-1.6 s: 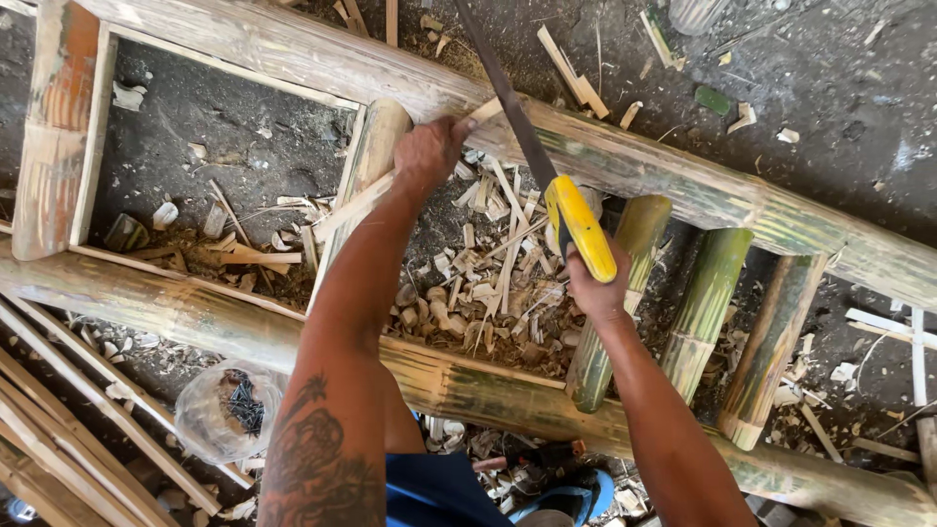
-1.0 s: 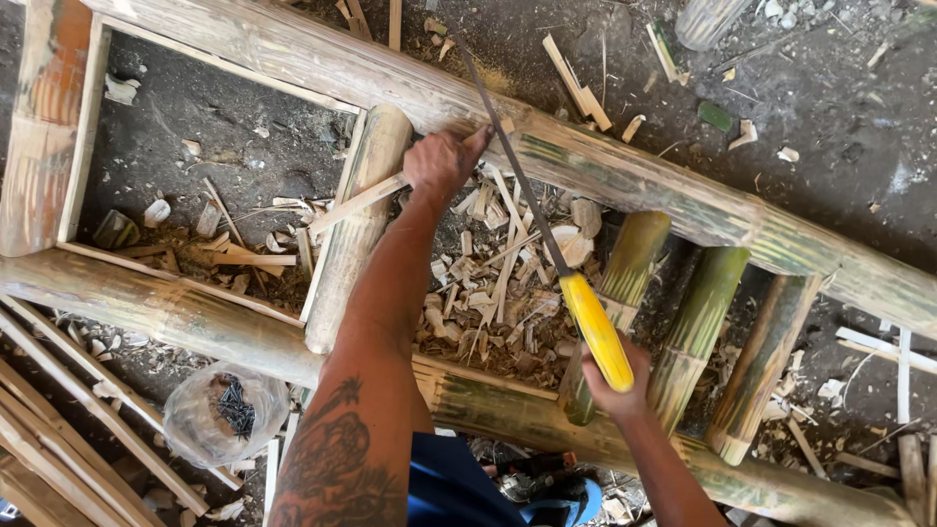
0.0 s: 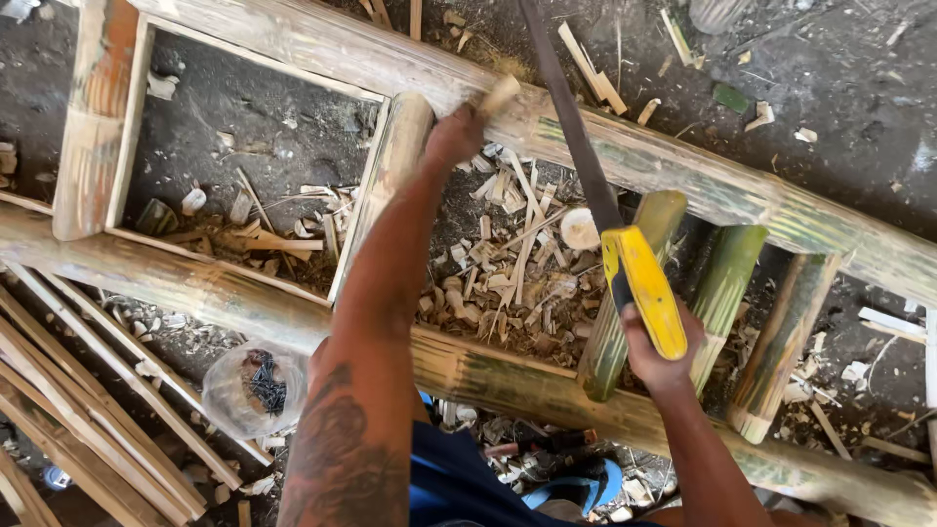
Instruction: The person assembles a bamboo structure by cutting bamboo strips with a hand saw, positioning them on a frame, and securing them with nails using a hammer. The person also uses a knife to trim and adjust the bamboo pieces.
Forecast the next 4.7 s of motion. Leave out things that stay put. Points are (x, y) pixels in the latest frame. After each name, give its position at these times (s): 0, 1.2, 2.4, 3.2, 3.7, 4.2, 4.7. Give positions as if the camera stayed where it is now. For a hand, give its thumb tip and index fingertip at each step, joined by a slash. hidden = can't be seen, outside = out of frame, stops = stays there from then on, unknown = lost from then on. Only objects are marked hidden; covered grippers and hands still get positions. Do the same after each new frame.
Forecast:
yellow-handled hand saw: (609, 222) (583, 224) (540, 194) (534, 187) (541, 189) (541, 178) (522, 141)
thin flat bamboo strip: (466, 124) (438, 154) (479, 115) (477, 109) (475, 108) (491, 128) (491, 126)
left hand: (474, 94)/(472, 111) (521, 104)/(501, 111) (489, 113)/(476, 117) (478, 109)/(452, 141) (483, 108)/(453, 137) (498, 130)/(471, 144) (501, 127)/(474, 147)
right hand: (633, 303)/(639, 287) (599, 284)/(598, 279) (563, 274)/(560, 268) (563, 260)/(562, 264) (574, 260)/(573, 254) (562, 242)/(563, 239) (542, 209)/(546, 213)

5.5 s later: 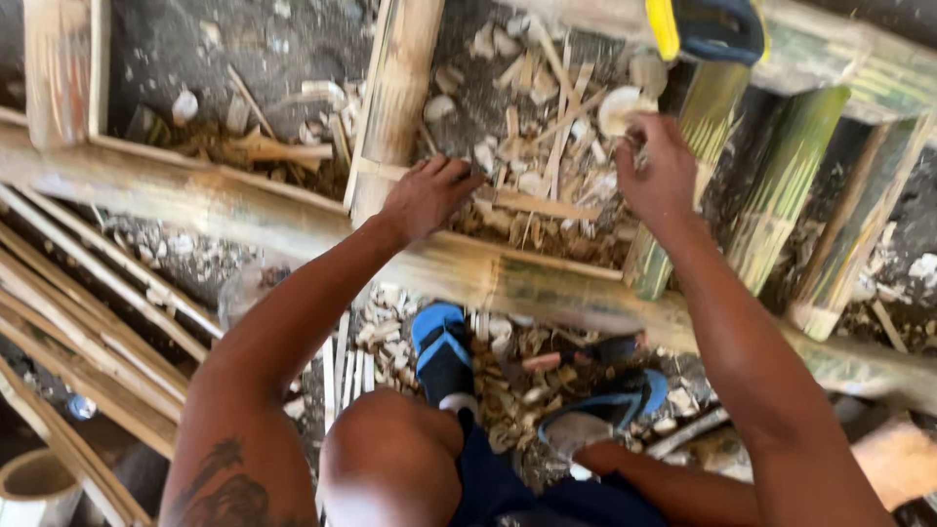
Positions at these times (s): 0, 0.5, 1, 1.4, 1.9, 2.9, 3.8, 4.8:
thin flat bamboo strip: (480, 192) (440, 281) (439, 280) (439, 280) (439, 280) (431, 290) (429, 298) (396, 317)
claw hammer: (574, 356) (573, 358) (472, 336) (440, 281) (451, 272) (436, 279) (377, 299) (455, 266)
left hand: (463, 199)/(480, 179) (425, 296)/(429, 259) (281, 292)/(284, 288) (294, 286)/(298, 278) (264, 294)/(269, 289) (350, 248)/(350, 244) (356, 243)/(353, 234) (285, 265)/(291, 262)
right hand: (619, 140)/(630, 123) (555, 363)/(553, 351) (471, 356)/(478, 334) (441, 290)/(451, 268) (446, 280)/(457, 269) (435, 290)/(438, 261) (409, 323)/(375, 276) (453, 283)/(469, 278)

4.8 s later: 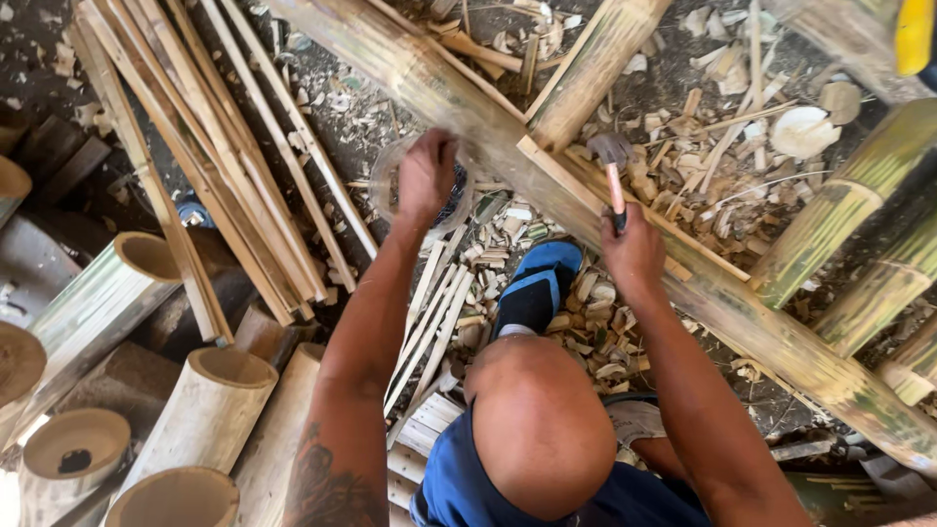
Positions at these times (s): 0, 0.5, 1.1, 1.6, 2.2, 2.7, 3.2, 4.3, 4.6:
thin flat bamboo strip: (603, 208) (603, 208) (613, 203) (620, 217) (620, 217) (620, 217) (617, 217) (608, 213) (597, 196)
claw hammer: (616, 201) (633, 206) (680, 261) (705, 279) (678, 270) (707, 272) (774, 295) (710, 254) (708, 242)
left hand: (453, 144)/(454, 146) (425, 189)/(423, 187) (615, 207)/(617, 200) (626, 222)/(629, 215) (625, 223)/(627, 216) (625, 225)/(628, 222) (613, 227)/(631, 206) (610, 224)/(628, 211) (593, 208)/(620, 210)
right hand: (604, 218)/(618, 220) (620, 227)/(637, 217) (662, 275)/(669, 279) (692, 290)/(699, 289) (676, 295)/(687, 292) (693, 294)/(695, 290) (749, 310)/(752, 294) (686, 269)/(714, 249) (678, 251)/(695, 250)

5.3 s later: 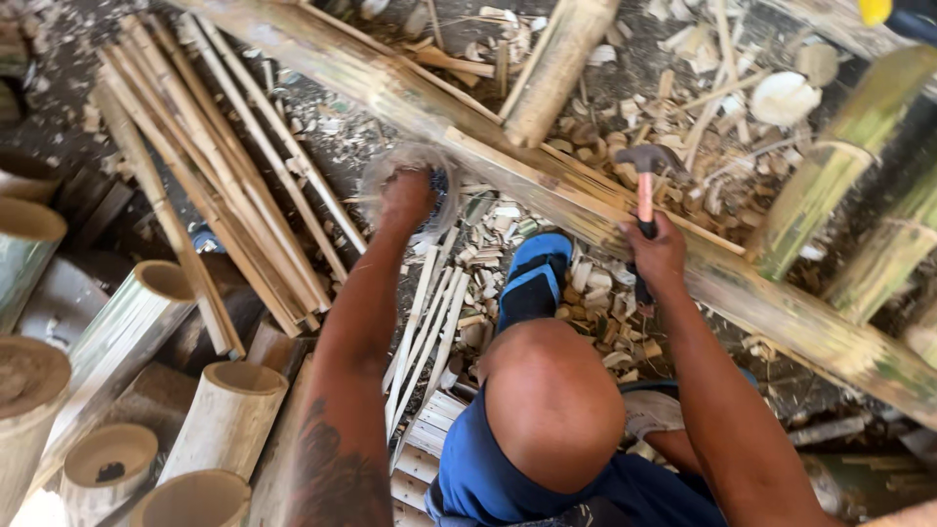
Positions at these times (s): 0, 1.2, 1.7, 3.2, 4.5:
thin flat bamboo strip: (539, 179) (539, 179) (539, 176) (698, 93) (794, 140)
claw hammer: (646, 212) (645, 215) (691, 250) (871, 167) outside
left hand: (430, 192)/(425, 175) (623, 204)/(623, 198) (625, 210)/(625, 206) (728, 137)/(743, 138) (775, 189)/(758, 172)
right hand: (622, 226)/(632, 215) (620, 226)/(631, 217) (683, 282)/(693, 255) (860, 169)/(895, 141) outside

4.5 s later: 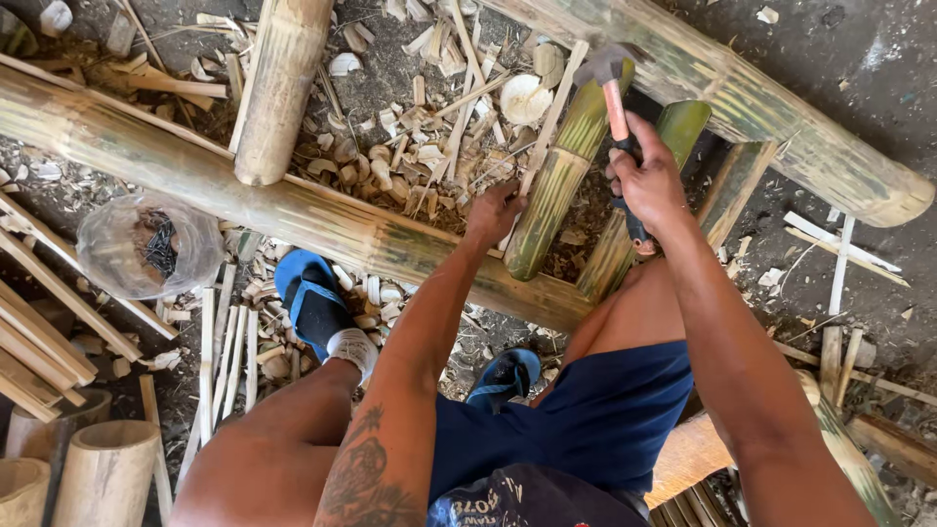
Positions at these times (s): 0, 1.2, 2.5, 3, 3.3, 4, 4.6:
claw hammer: (621, 135) (574, 143) (551, 157) (513, 157) (498, 178) (500, 188) (458, 144)
left hand: (526, 197)/(516, 177) (527, 207)/(526, 190) (579, 200)/(520, 178) (580, 202)/(526, 183) (585, 197)/(533, 166) (579, 202)/(544, 174) (570, 206)/(542, 192)
right hand: (614, 155)/(623, 115) (576, 162)/(577, 148) (537, 169)/(542, 158) (501, 162)/(491, 166) (477, 188)/(476, 193) (470, 183)/(462, 183) (469, 177)/(455, 168)

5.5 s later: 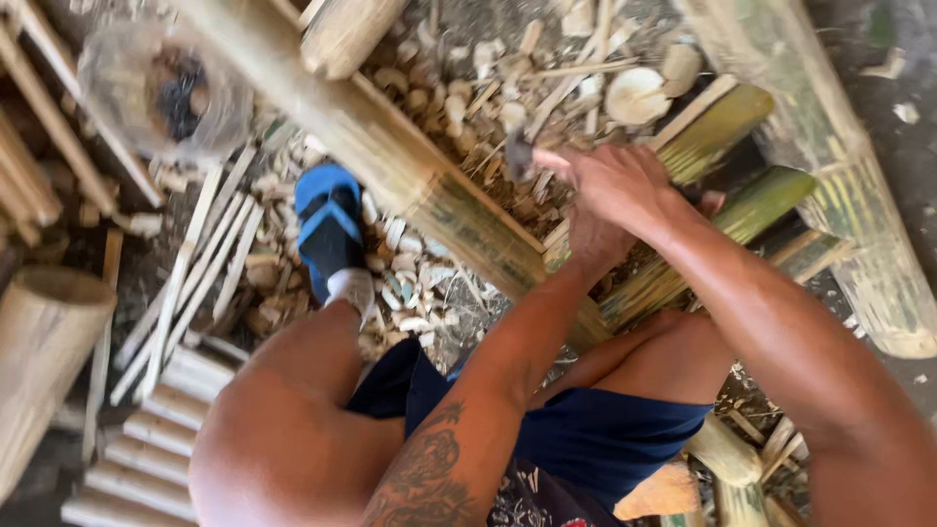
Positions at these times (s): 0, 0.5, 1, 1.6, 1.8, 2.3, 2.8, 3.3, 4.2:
thin flat bamboo strip: (644, 158) (640, 157) (635, 159) (630, 168) (629, 168) (630, 169) (631, 170) (621, 188) (635, 167)
claw hammer: (593, 173) (824, 150) (830, 128) (765, 31) outside outside (762, 53) (733, 48) (631, 104)
left hand: (632, 224)/(607, 197) (723, 164)/(663, 114) (717, 169)/(664, 125) (707, 178)/(665, 114) (707, 180)/(663, 118) (703, 180)/(658, 121) (703, 185)/(658, 123) (690, 189)/(650, 125) (615, 255)/(573, 205)
right hand: (574, 182)/(563, 175) (819, 168)/(834, 145) (824, 143)/(840, 118) (740, 36)/(715, 25) (712, 28)/(712, 28) (727, 13)/outside (729, 59)/(709, 40) (727, 49)/(711, 17) (603, 124)/(590, 113)

